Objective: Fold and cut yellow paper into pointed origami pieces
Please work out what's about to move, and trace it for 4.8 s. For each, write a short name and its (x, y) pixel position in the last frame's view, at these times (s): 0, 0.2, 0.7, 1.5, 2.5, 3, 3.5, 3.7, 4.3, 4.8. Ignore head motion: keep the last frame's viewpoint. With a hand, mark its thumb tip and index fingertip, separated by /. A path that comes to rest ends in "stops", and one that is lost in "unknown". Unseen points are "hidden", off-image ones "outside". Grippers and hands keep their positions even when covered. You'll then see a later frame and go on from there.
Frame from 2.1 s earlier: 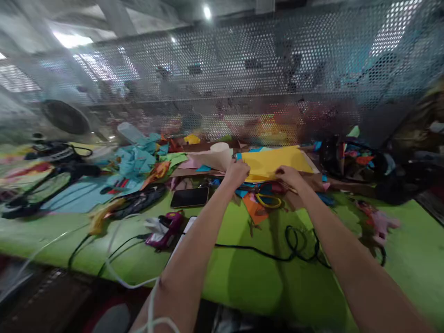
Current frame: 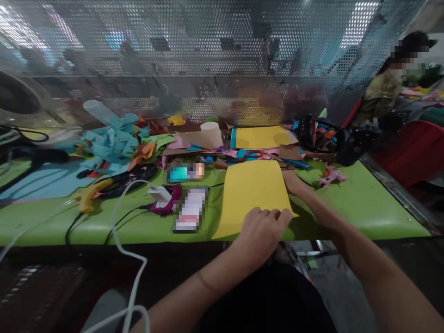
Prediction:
yellow paper sheet: (255, 196) (260, 205) (274, 217) (267, 208) (269, 209) (268, 209) (269, 210) (265, 208) (263, 211) (262, 211)
left hand: (278, 222)/(285, 220) (286, 231)/(289, 230) (293, 255)/(295, 228) (245, 226)/(233, 201) (247, 232)/(244, 215) (247, 231)/(243, 214) (249, 231)/(244, 219) (247, 228)/(247, 211) (240, 229)/(245, 213) (239, 231)/(244, 212)
right hand: (276, 180)/(268, 180) (298, 201)/(288, 179) (309, 242)/(298, 239) (288, 206)/(288, 202) (288, 204)/(292, 203) (288, 204)/(291, 203) (288, 204)/(289, 195) (289, 202)/(290, 186) (289, 204)/(284, 201) (288, 204)/(283, 200)

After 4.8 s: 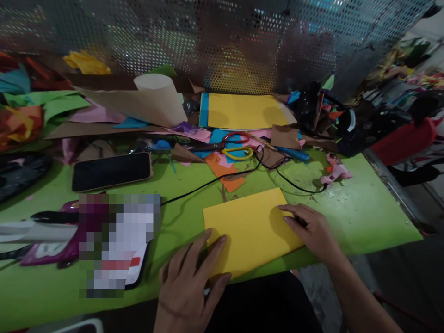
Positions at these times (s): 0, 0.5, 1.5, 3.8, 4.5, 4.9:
yellow paper sheet: (251, 231) (254, 230) (258, 225) (118, 297) (265, 226) (262, 225)
left hand: (218, 268)/(224, 239) (228, 263)/(237, 238) (253, 287)/(256, 251) unknown
right hand: (287, 217)/(279, 209) (287, 218)/(280, 208) (256, 317)/(245, 278) (201, 309)/(174, 276) (335, 290)/(318, 274) (274, 274)/(256, 255)

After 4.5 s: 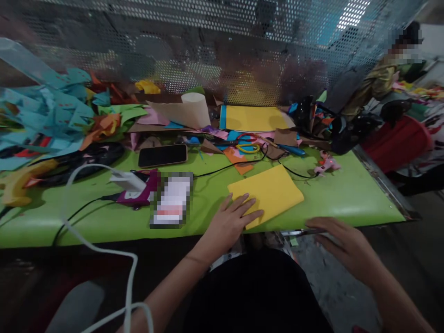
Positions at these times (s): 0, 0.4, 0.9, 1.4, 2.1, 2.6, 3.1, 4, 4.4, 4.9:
yellow paper sheet: (266, 195) (264, 196) (264, 194) (255, 193) (251, 194) (250, 193) (252, 193) (251, 193) (252, 193) (257, 195)
blue utility knife: (293, 150) (293, 150) (293, 150) (293, 150) (297, 145) (335, 179) (324, 206) (327, 219) (328, 219) (334, 225)
left hand: (244, 219)/(263, 213) (240, 232)/(255, 214) (254, 224)/(257, 203) (248, 210)/(249, 200) (270, 210)/(276, 195) (270, 204)/(274, 197) (277, 206)/(285, 195) (277, 209)/(289, 199) (278, 209)/(290, 199) (282, 212)/(292, 200)
right hand: (315, 236)/(304, 228) (273, 234)/(259, 216) (275, 231)/(262, 214) (304, 163)/(300, 156) (307, 145)/(300, 142) (340, 183)/(328, 175) (335, 216)/(323, 203) (333, 229)/(320, 212) (333, 229)/(321, 213) (336, 234)/(326, 216)

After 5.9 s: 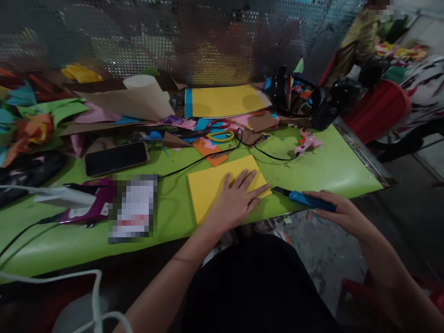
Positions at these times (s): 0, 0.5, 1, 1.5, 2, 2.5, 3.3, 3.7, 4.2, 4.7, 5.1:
blue utility knife: (308, 200) (309, 201) (308, 201) (306, 201) (302, 203) (297, 207) (286, 211) (281, 214) (261, 226) (258, 228) (246, 234)
left hand: (260, 198)/(269, 186) (260, 198)/(270, 185) (259, 198)/(269, 186) (259, 198)/(269, 186) (259, 197)/(269, 186) (260, 198)/(269, 185) (246, 195)/(255, 184) (248, 196)/(257, 183) (249, 196)/(258, 183) (238, 195)/(248, 182) (239, 197)/(248, 183)
right hand: (312, 210)/(304, 195) (312, 211)/(303, 195) (311, 210)/(301, 195) (308, 210)/(298, 195) (305, 212)/(295, 197) (301, 216)/(290, 200) (291, 218)/(282, 202) (285, 222)/(276, 205) (270, 232)/(260, 214) (267, 233)/(258, 215) (257, 239)/(248, 221)

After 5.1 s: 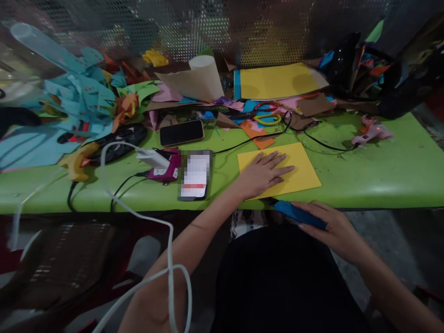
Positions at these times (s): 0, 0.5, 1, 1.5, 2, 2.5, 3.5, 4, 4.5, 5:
yellow paper sheet: (279, 170) (280, 170) (281, 169) (277, 173) (276, 175) (276, 178) (254, 168) (268, 172) (276, 181) (275, 177)
yellow paper half-sheet: hidden hidden hidden hidden hidden (283, 153) (296, 65) (262, 89) stops
blue utility knife: (298, 214) (283, 214) (286, 219) (322, 107) (297, 87) (298, 91) stops
left hand: (283, 180)/(293, 167) (283, 180)/(293, 168) (283, 181)/(292, 167) (270, 170)/(275, 151) (269, 172)/(261, 151) (269, 167)/(273, 145) (251, 162)/(235, 133) (253, 167)/(248, 156) (274, 202)/(261, 173) (282, 209)/(286, 199)
right hand: (301, 223)/(292, 204) (285, 223)/(276, 205) (288, 233)/(277, 212) (323, 119)/(322, 100) (298, 97)/(300, 82) (307, 155)/(304, 145) (333, 54)/(330, 55) (296, 127)/(293, 100) (304, 206)/(289, 189) (312, 196)/(299, 189)

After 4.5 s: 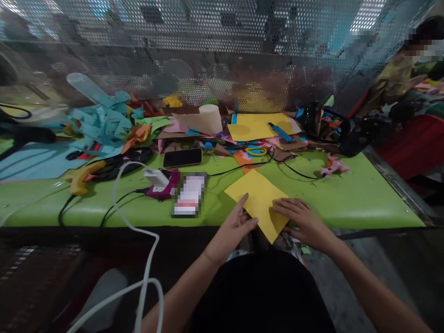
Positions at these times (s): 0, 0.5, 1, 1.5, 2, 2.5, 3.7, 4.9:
yellow paper sheet: (259, 202) (259, 198) (260, 192) (263, 191) (264, 190) (263, 190) (264, 191) (259, 191)
left hand: (256, 219)/(247, 194) (264, 228)/(268, 219) (262, 200)/(258, 207) (260, 194)/(257, 199) (259, 191)/(256, 195) (257, 191)/(256, 196) (257, 192)/(256, 194) (272, 227)/(275, 204)
right hand: (285, 226)/(271, 209) (290, 216)/(279, 210) (293, 220)/(291, 200) (290, 227)/(284, 211) (289, 227)/(282, 210) (289, 225)/(283, 207) (289, 222)/(283, 205) (282, 229)/(281, 203)

